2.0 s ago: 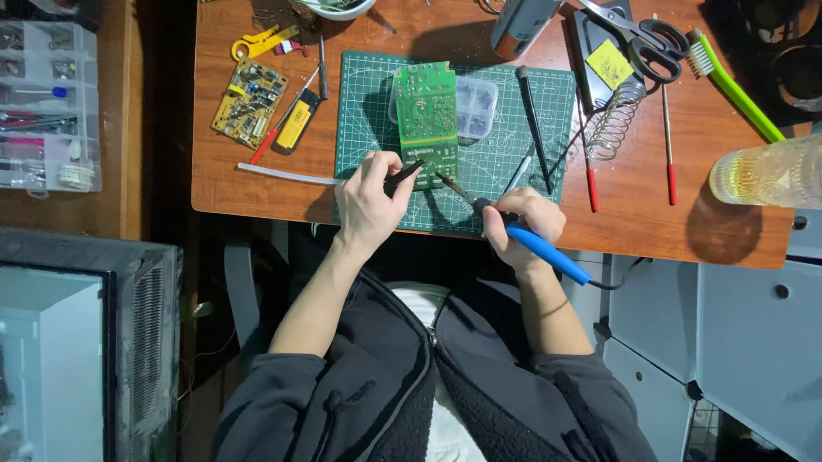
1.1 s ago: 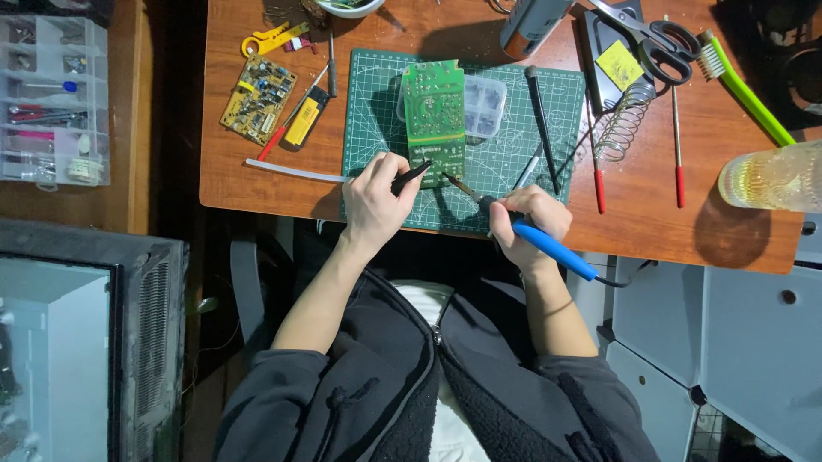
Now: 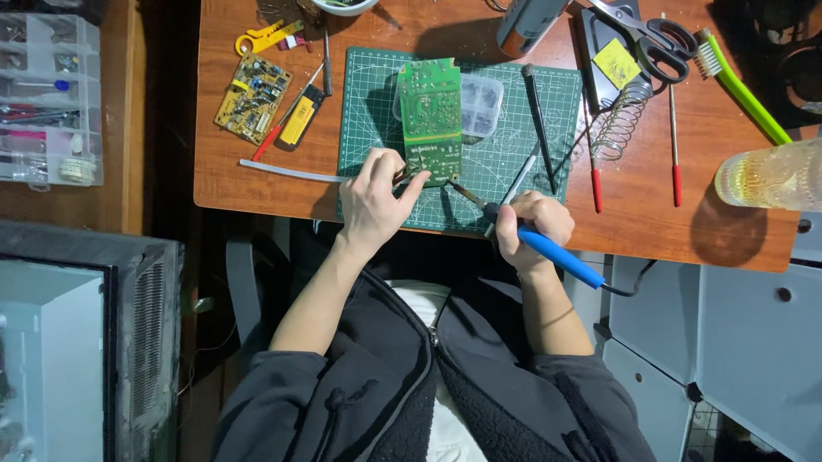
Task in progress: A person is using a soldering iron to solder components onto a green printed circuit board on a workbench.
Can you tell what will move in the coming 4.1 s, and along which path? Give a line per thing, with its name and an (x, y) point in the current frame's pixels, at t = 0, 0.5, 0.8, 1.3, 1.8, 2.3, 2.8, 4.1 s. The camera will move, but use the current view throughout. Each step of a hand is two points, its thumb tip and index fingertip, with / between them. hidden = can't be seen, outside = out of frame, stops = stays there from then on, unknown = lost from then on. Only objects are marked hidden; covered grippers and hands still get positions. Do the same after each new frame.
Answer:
blue-handled soldering iron: (527, 235) (528, 232) (535, 235) (545, 240) (534, 234) stops
black tweezers: (401, 181) (402, 180) (402, 179) (399, 180) (403, 176) (403, 160) (394, 158) (394, 157)
left hand: (428, 171)/(397, 181) (430, 173)/(397, 182) (430, 173)/(397, 182) (428, 174)/(398, 181) (415, 168)/(406, 170) (409, 165)/(406, 141) (399, 168)/(422, 156) (428, 175)/(419, 150)
right hand: (503, 202)/(508, 222) (507, 199)/(513, 219) (520, 203)/(521, 222) (531, 207)/(529, 228) (516, 202)/(520, 225) stops

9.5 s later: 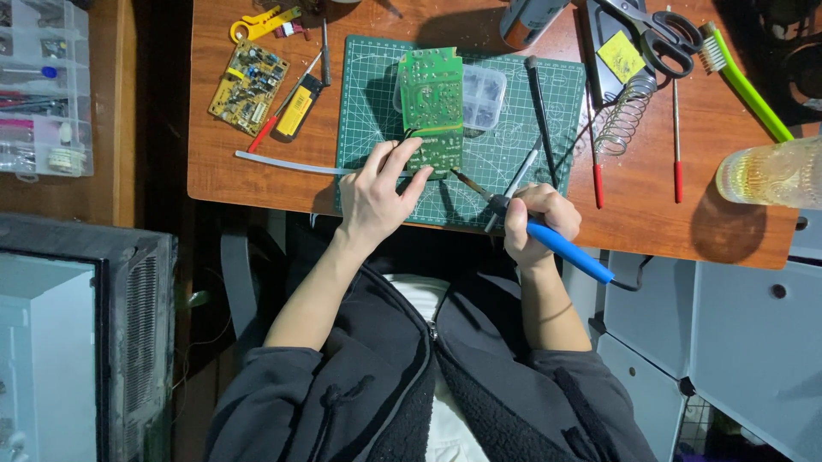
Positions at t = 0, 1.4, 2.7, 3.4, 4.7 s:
blue-handled soldering iron: (532, 226) (534, 229) (531, 229) (528, 227) (511, 232)
right hand: (515, 196)/(517, 213) (514, 199)/(517, 215) (512, 198)/(517, 219) (505, 198)/(514, 217) (487, 203)/(490, 216)

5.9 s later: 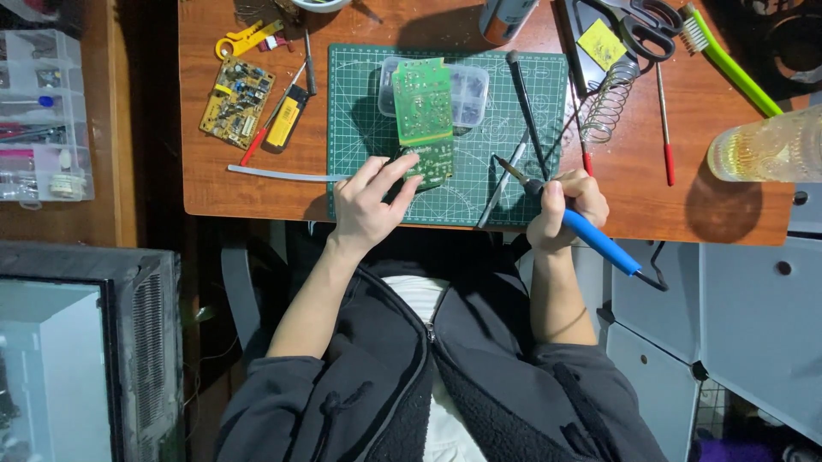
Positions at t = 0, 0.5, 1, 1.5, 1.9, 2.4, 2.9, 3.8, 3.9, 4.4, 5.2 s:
blue-handled soldering iron: (566, 216) (565, 226) (519, 232) (515, 235) (515, 237) stops
right hand: (555, 182)/(553, 199) (553, 192)/(553, 208) (501, 205)/(498, 219) (494, 206)/(494, 220) (495, 211)/(495, 223) stops

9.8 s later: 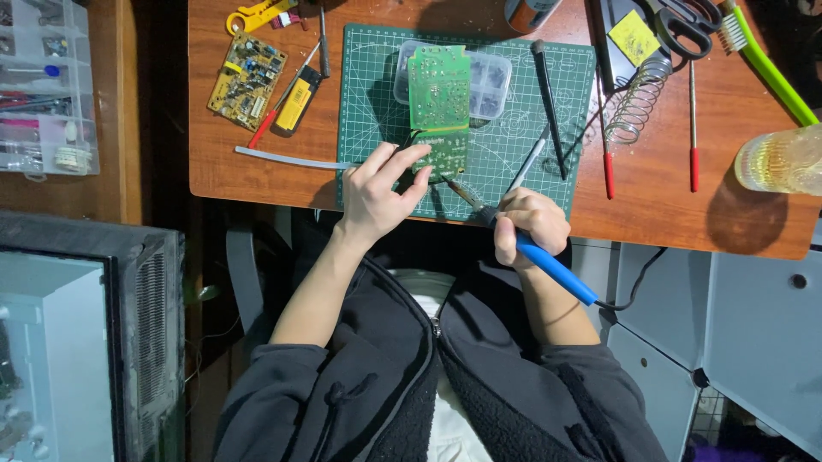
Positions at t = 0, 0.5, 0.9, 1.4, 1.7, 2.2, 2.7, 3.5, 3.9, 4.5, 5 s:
blue-handled soldering iron: (520, 241) (518, 241) (540, 236) (552, 227) (553, 225) (530, 238) (526, 240) (508, 236) (511, 236) stops
black tweezers: (403, 145) (402, 145) (397, 141) (396, 141) (386, 133) (380, 148) (384, 147) (388, 152) (391, 150) stops
left hand: (426, 166)/(431, 151) (425, 166)/(430, 151) (423, 165)/(423, 147) (423, 169)/(422, 147) (411, 162)/(409, 138) (405, 165)/(408, 156) (410, 162)/(409, 154) (411, 165)/(415, 156) stops
right hand: (501, 213)/(498, 222) (499, 213)/(497, 223) (530, 209)/(522, 216) (544, 197)/(538, 207) (550, 195)/(543, 205) (510, 205)/(511, 216) (508, 214)/(505, 221) (480, 209)/(485, 218) (485, 209)/(489, 218) stops

